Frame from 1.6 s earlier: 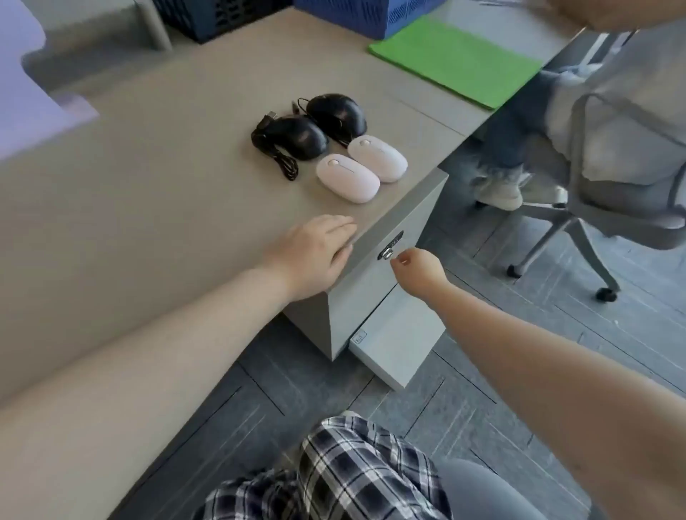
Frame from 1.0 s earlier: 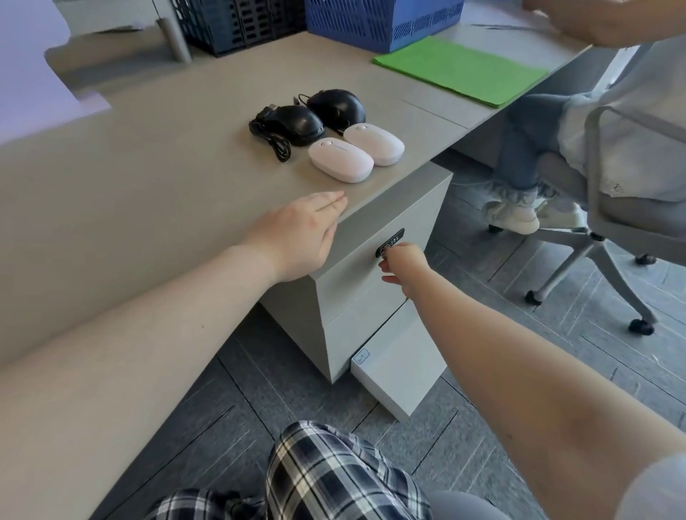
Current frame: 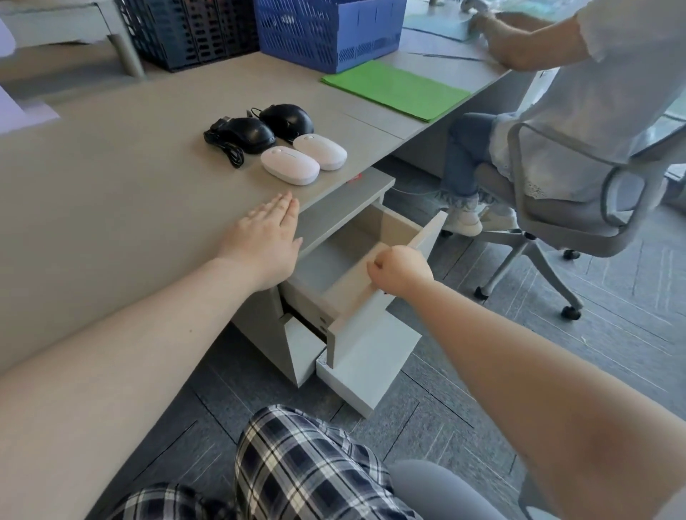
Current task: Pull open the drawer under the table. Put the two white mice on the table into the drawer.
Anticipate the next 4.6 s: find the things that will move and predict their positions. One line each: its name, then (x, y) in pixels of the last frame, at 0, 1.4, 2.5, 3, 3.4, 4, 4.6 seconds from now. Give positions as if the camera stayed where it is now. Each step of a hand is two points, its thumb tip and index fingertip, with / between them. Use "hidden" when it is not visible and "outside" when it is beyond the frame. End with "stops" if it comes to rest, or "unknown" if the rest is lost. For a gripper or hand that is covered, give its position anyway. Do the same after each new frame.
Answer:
grey cabinet drawer: (364, 281) (398, 314) stops
white wireless mouse: (289, 165) (291, 165) (368, 220) (354, 284) (354, 288) (356, 285) (347, 286)
white wireless mouse: (320, 151) (320, 151) (399, 201) (372, 254) (368, 263) (369, 266) (371, 269)
left hand: (298, 232)/(292, 191) (314, 183)/(273, 151) (396, 232)/(340, 182) (371, 290)/(329, 250) (369, 295)/(327, 250) (371, 281)/(338, 253) (331, 178)/(323, 178)
right hand: (376, 260)/(388, 282) (342, 154)/(352, 147) (401, 215)/(412, 182) (371, 268)/(379, 242) (366, 277)/(377, 248) (369, 274)/(375, 249) (343, 184)/(345, 195)

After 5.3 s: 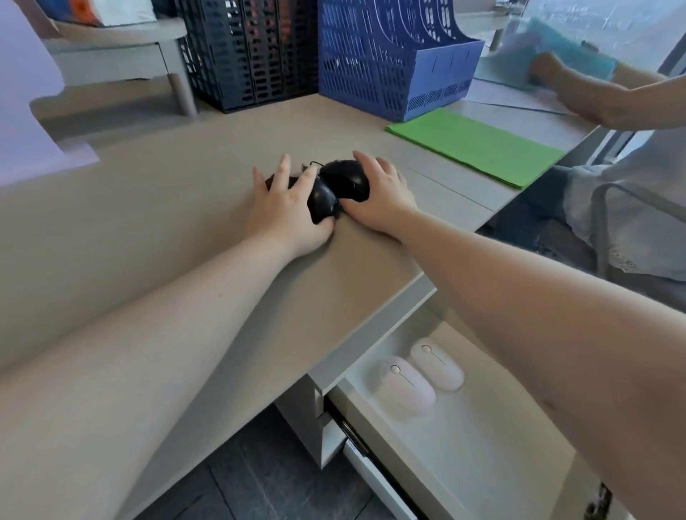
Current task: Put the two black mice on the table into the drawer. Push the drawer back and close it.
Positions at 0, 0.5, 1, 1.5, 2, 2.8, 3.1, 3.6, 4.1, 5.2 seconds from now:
grey cabinet drawer: (461, 429) (461, 429) (461, 429) (461, 429) (461, 429) (461, 429) (461, 429) (505, 447) (462, 412) (390, 353)
black wired mouse: (314, 199) (318, 198) (390, 264) (471, 397) (458, 427) (467, 448) (472, 452) (504, 496) (504, 496) hidden
black wired mouse: (346, 180) (355, 187) (438, 251) (522, 356) (496, 398) (496, 421) (501, 419) (516, 435) (516, 435) hidden
left hand: (333, 215)/(315, 164) (335, 212)/(329, 192) (404, 293)/(410, 250) (479, 425)/(487, 397) (474, 449)/(473, 421) (497, 482)/(491, 448) (500, 476)/(496, 445) (499, 330)/(491, 280) (445, 277)/(411, 241) (425, 257)/(420, 224)
right hand: (341, 197)/(356, 151) (348, 202)/(350, 166) (428, 269)/(441, 225) (519, 377)/(518, 335) (500, 417)/(494, 381) (507, 463)/(490, 400) (502, 445)/(498, 398) (631, 446)/(649, 447) (562, 416)/(545, 422) (424, 316)/(412, 326)

